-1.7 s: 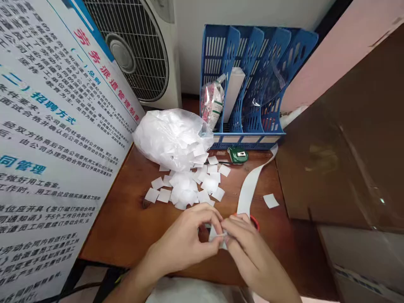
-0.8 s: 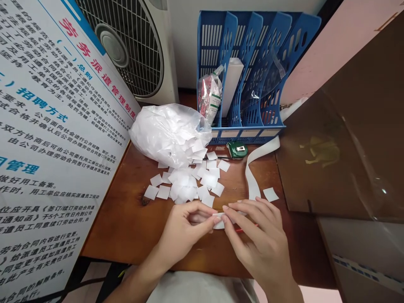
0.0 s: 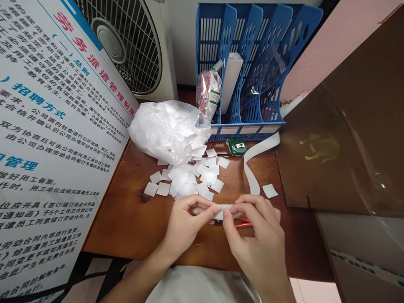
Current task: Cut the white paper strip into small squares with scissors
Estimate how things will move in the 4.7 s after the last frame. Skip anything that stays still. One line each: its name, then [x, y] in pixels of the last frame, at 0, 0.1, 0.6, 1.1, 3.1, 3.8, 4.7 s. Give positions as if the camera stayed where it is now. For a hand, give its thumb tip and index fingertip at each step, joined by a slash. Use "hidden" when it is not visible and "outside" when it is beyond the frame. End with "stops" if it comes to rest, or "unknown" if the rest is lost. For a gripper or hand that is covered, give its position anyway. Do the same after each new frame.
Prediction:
white paper strip: [251, 177] [252, 177] [250, 179] [248, 178] [241, 182] [239, 180] [236, 179]
red-handled scissors: [240, 223] [240, 223] [240, 223] [240, 223] [241, 247] [233, 241] [234, 244]
small white paper square: [222, 209] [222, 207] [218, 207] [218, 207] [212, 209] stops
right hand: [231, 210]/[233, 217] [230, 211]/[230, 218] [227, 211]/[223, 212] [226, 208]/[224, 206] [240, 273]/[234, 264] [225, 262]/[225, 258] [224, 262]/[232, 270]

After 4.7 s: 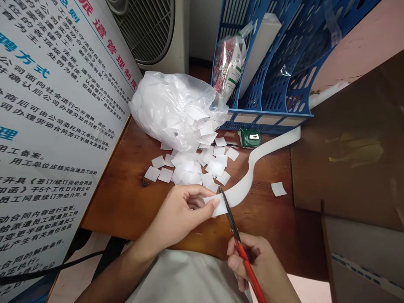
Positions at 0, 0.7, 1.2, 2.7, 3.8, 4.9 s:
white paper strip: [250, 174] [272, 177] [272, 177] [289, 156] [256, 175] [260, 153]
red-handled scissors: [237, 239] [245, 227] [290, 215] [326, 160] [320, 164] [283, 173]
small white paper square: [217, 205] [211, 194] hidden hidden [236, 205] [238, 188]
left hand: [221, 201]/[220, 205] [212, 190]/[215, 191] [215, 181]/[214, 184] [261, 182]/[256, 181] [235, 201]/[228, 199] [233, 184]/[228, 185]
right hand: [224, 255]/[231, 262] [239, 241]/[248, 246] [270, 206]/[284, 219] [275, 162]/[288, 165] [271, 161]/[286, 166] [243, 172]/[257, 174]

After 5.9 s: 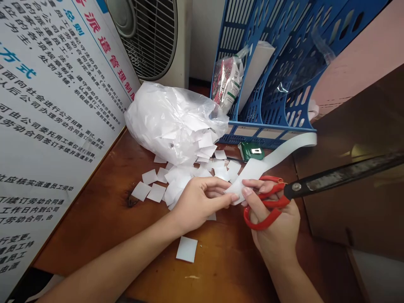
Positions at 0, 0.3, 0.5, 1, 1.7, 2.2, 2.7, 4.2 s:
white paper strip: [262, 166] [263, 164] [262, 165] [266, 162] [263, 157] [256, 162] [253, 162] [257, 164]
red-handled scissors: [292, 190] [286, 192] [285, 194] [290, 194] [269, 221] [255, 238] [254, 236] [253, 241]
small white paper square: [237, 194] [234, 196] [233, 196] [237, 197] [226, 189] [226, 194] [227, 194] [227, 199]
left hand: [243, 200]/[237, 195] [243, 206]/[235, 198] [244, 204]/[237, 199] [242, 198]/[241, 196] [228, 186]/[230, 193] [229, 191]/[231, 201] [229, 191]/[230, 201] [230, 195]/[231, 204]

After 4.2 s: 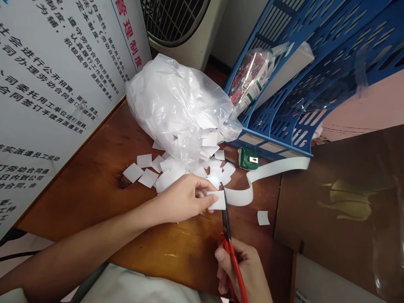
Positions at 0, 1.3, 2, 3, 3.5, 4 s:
white paper strip: [254, 177] [249, 203] [245, 194] [244, 189] [244, 189] [245, 184]
red-handled scissors: [228, 236] [260, 232] [259, 226] [270, 216] [273, 220] [273, 219]
small white paper square: [217, 200] [215, 242] [225, 234] [232, 223] [232, 225] [232, 227]
left hand: [221, 199]/[220, 205] [219, 249]/[222, 245] [236, 240]/[230, 225] [238, 228]/[232, 218] [236, 233]/[231, 222] [235, 231]/[231, 223]
right hand: [214, 245]/[216, 260] [243, 239]/[250, 241] [237, 233]/[249, 236] [240, 224]/[257, 232] stops

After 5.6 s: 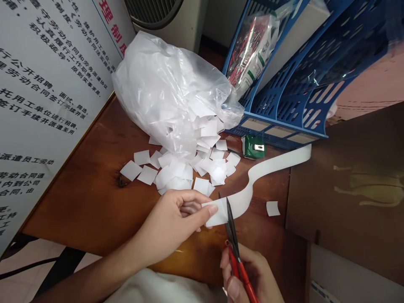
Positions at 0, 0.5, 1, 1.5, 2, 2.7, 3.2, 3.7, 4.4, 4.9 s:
white paper strip: [253, 175] [253, 175] [253, 176] [251, 175] [248, 175] [269, 153] [271, 150] [282, 186] [270, 185] [273, 184]
red-handled scissors: hidden hidden [233, 249] [231, 249] [230, 249] [283, 207] [225, 165] [299, 221] [274, 230] [272, 228]
small white paper square: [216, 213] [216, 213] [215, 213] [214, 213] [213, 211] [201, 203] [210, 203] [239, 214] [224, 214] [222, 213]
left hand: [221, 208]/[218, 213] [220, 210]/[218, 210] [220, 207]/[217, 213] [220, 207]/[217, 212] [218, 207]/[216, 211] [207, 205]/[207, 206] [207, 200]/[208, 202] [237, 211]/[235, 214] [236, 229]/[230, 218] [229, 227]/[224, 215]

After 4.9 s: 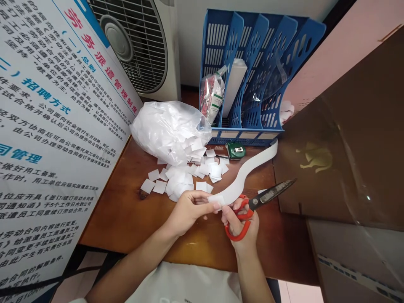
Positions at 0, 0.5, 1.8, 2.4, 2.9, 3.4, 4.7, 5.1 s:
white paper strip: [244, 171] [239, 173] [234, 185] [235, 183] [236, 183] [237, 181] [257, 139] [249, 170]
red-handled scissors: [253, 204] [250, 204] [229, 243] [229, 237] [229, 238] [228, 239] [232, 152] [268, 182]
small white paper square: [217, 201] [215, 202] [208, 212] [207, 210] [208, 210] [207, 211] [210, 195] [234, 215]
left hand: [221, 208]/[220, 203] [220, 209]/[222, 203] [210, 211]/[209, 212] [209, 212]/[210, 208] [210, 214]/[211, 208] [210, 215]/[210, 213] [207, 199]/[207, 200] [230, 217]/[229, 213]
right hand: [224, 204]/[235, 211] [223, 203]/[234, 209] [223, 260]/[223, 259] [220, 250]/[223, 256] [220, 255]/[226, 264] [221, 257]/[228, 267] [229, 162]/[233, 162] [241, 185]/[252, 200]

